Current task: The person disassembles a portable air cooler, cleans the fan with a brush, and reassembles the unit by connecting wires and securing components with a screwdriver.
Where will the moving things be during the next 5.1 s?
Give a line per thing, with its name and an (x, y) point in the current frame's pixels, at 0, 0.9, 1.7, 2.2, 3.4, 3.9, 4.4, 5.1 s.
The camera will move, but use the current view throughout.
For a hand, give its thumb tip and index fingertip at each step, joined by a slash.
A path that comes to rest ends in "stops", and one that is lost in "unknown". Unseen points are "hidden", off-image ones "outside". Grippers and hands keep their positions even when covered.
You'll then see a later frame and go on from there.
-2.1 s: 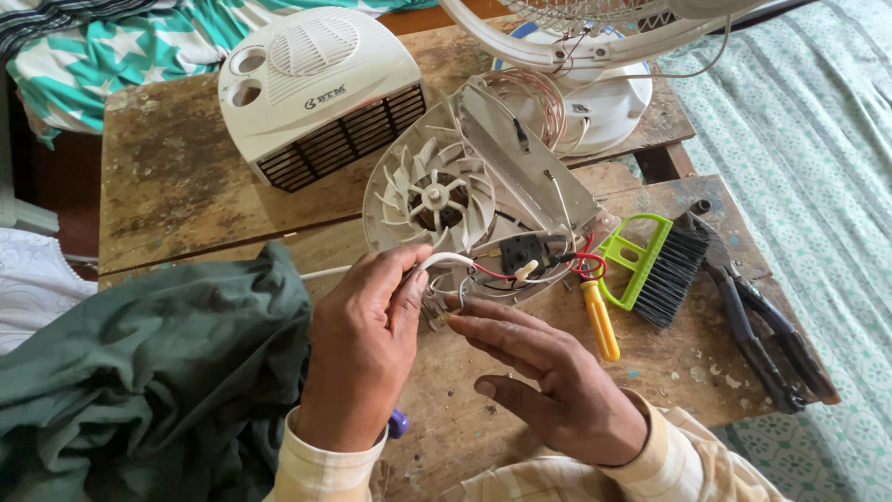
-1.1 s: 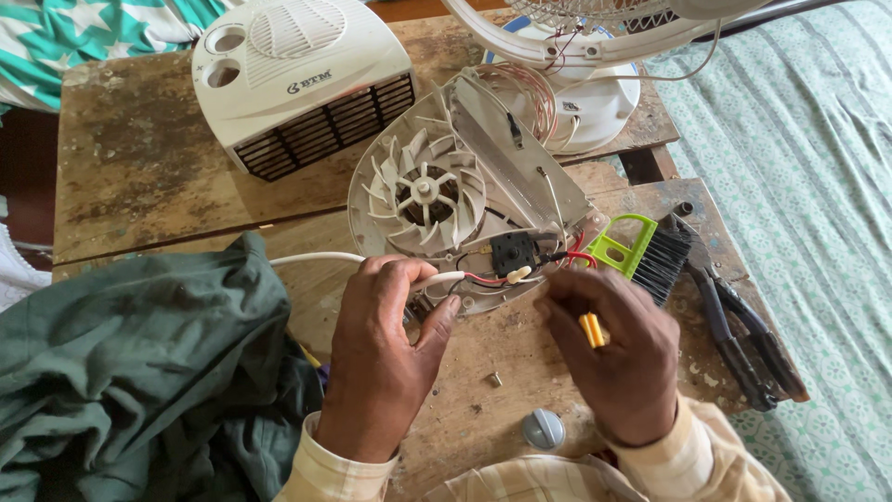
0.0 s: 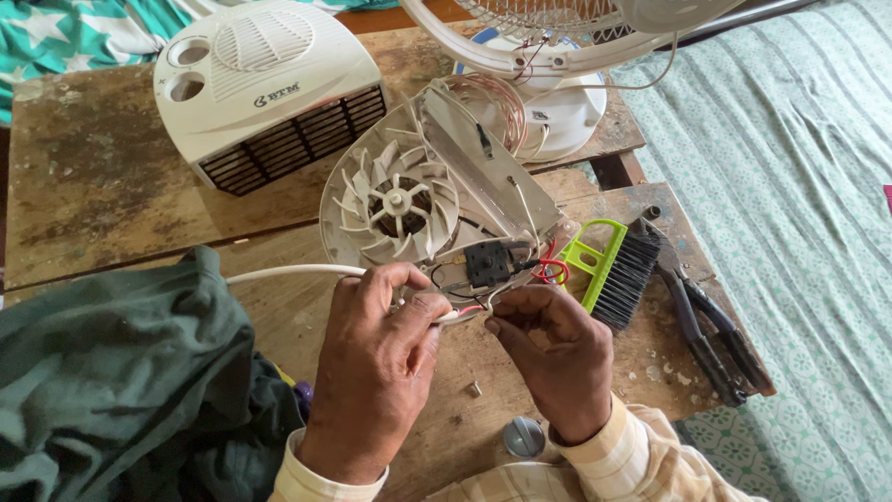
white power cord: (355, 271) (369, 269) (403, 285) (363, 280) (369, 277) (365, 268) (364, 256) (367, 267)
small metal thermostat switch: (403, 338) (403, 338) (403, 338) (403, 338) (403, 338) (414, 327) (429, 300) (418, 288)
left hand: (426, 332)/(443, 301) (454, 329)/(448, 297) (384, 297)/(391, 280) (352, 286)/(343, 282) (361, 286)/(349, 285) (429, 312)/(414, 287) (423, 297)/(420, 253) (446, 306)/(432, 252)
right hand: (492, 326)/(502, 301) (500, 322)/(498, 302) (495, 312)/(507, 300) (493, 310)/(507, 295) (466, 319)/(461, 293) (464, 300)/(467, 277) (473, 285)/(474, 261) (470, 297)/(475, 269)

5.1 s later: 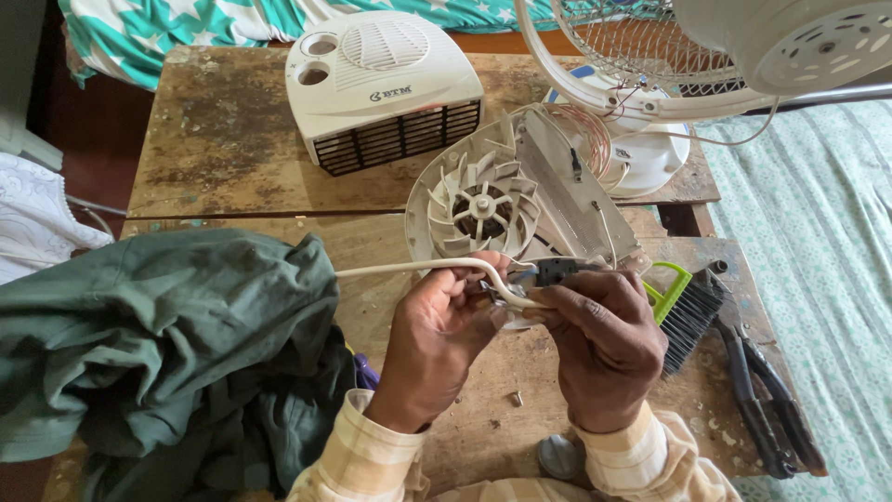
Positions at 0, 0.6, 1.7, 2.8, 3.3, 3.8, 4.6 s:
white power cord: (446, 262) (443, 271) (447, 267) (345, 296) (348, 303) (345, 294) (445, 281)
small metal thermostat switch: (495, 289) (499, 281) (513, 273) (491, 287) (502, 286) (508, 287) (509, 290)
left hand: (509, 313)/(505, 262) (502, 294)/(497, 258) (482, 307)/(472, 295) (462, 297)/(455, 283) (469, 292)/(455, 284) (464, 285)/(451, 290) (428, 278)/(433, 270)
right hand: (533, 310)/(546, 284) (538, 313)/(541, 289) (527, 303)/(538, 285) (524, 337)/(542, 313) (520, 324)/(521, 309) stops

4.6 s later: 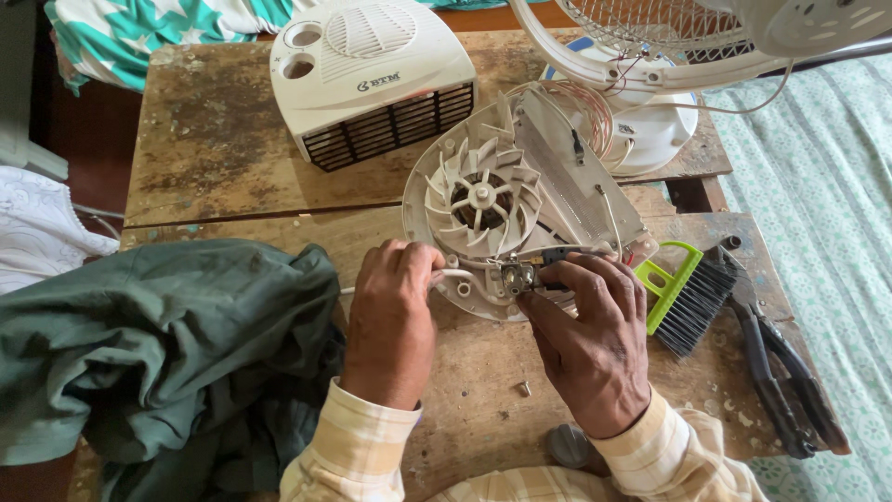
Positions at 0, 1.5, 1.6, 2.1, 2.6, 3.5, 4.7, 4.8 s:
white power cord: (446, 273) (366, 310) (367, 310) (365, 314) (374, 307) (379, 316) (388, 302) (388, 302)
small metal thermostat switch: (513, 278) (515, 278) (515, 278) (512, 278) (508, 277) (500, 281) (488, 287) (488, 283)
left hand: (429, 271)/(433, 263) (439, 296)/(452, 266) (436, 301)/(452, 266) (428, 299)/(450, 271) (455, 293)/(449, 267) (456, 312)/(462, 301) (443, 324)/(448, 318) (464, 306)/(453, 281)

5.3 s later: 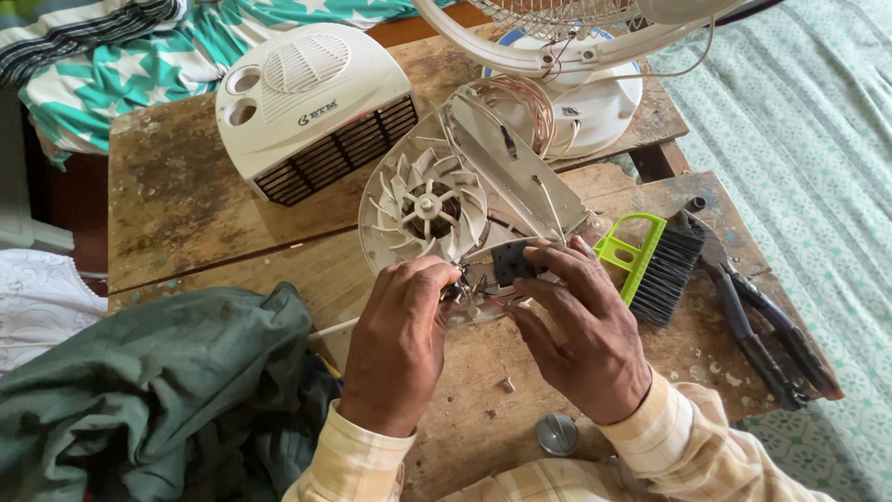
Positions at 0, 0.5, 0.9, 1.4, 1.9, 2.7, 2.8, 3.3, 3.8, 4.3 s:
small metal thermostat switch: (454, 287) (457, 290) (449, 291) (451, 271) (457, 267) (463, 273) (464, 270) (456, 287) (457, 295) (460, 283)
left hand: (445, 298)/(450, 264) (436, 305)/(459, 262) (426, 303)/(445, 264) (442, 278)/(448, 257) (440, 278)/(459, 255) (451, 276)/(461, 258) (452, 275)/(460, 260) (427, 284)/(457, 261) (436, 305)/(457, 277) (442, 285)/(460, 264)
right hand: (511, 313)/(519, 282) (498, 312)/(494, 276) (498, 313)/(497, 278) (491, 307)/(482, 286) (488, 309)/(480, 281) (489, 306)/(487, 280) (497, 305)/(490, 277) (508, 319)/(515, 268) (506, 317)/(492, 297) (502, 320)/(493, 302)

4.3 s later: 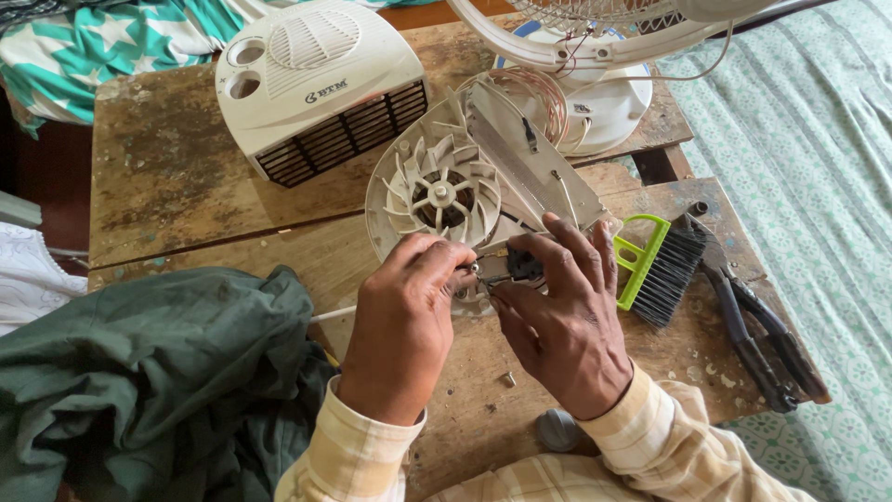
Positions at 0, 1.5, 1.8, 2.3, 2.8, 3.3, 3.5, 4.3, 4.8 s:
small metal thermostat switch: (467, 272) (467, 278) (465, 279) (472, 291) (450, 278) (460, 285) (461, 287) (460, 270) (463, 276)
left hand: (449, 272)/(469, 251) (454, 287)/(455, 248) (462, 301)/(468, 243) (442, 280)/(484, 260) (431, 274)/(466, 251) (446, 273)/(473, 255) (445, 277)/(477, 267) (476, 289)/(449, 260) (463, 298)/(450, 249)
right hand: (505, 311)/(497, 293) (499, 301)/(494, 272) (500, 299)/(495, 273) (502, 300)/(494, 271) (503, 300)/(496, 273) (495, 310)/(492, 272) (493, 309)/(489, 276) (490, 300)/(480, 278) (493, 302)/(474, 290)

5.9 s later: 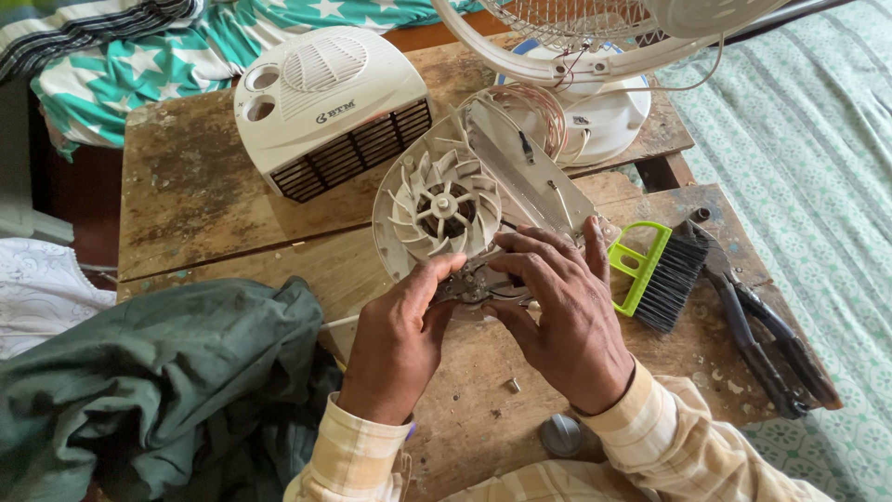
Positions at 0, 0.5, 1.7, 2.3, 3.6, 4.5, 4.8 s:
left hand: (456, 303)/(458, 255) (450, 302)/(454, 256) (439, 299)/(446, 251) (438, 295)/(450, 255) (434, 299)/(445, 246) (448, 291)/(454, 251) (438, 294)/(455, 251)
right hand: (494, 310)/(495, 261) (487, 306)/(489, 261) (495, 297)/(485, 271) (494, 297)/(480, 268) (484, 306)/(479, 275) (488, 311)/(482, 281) (490, 311)/(488, 278)

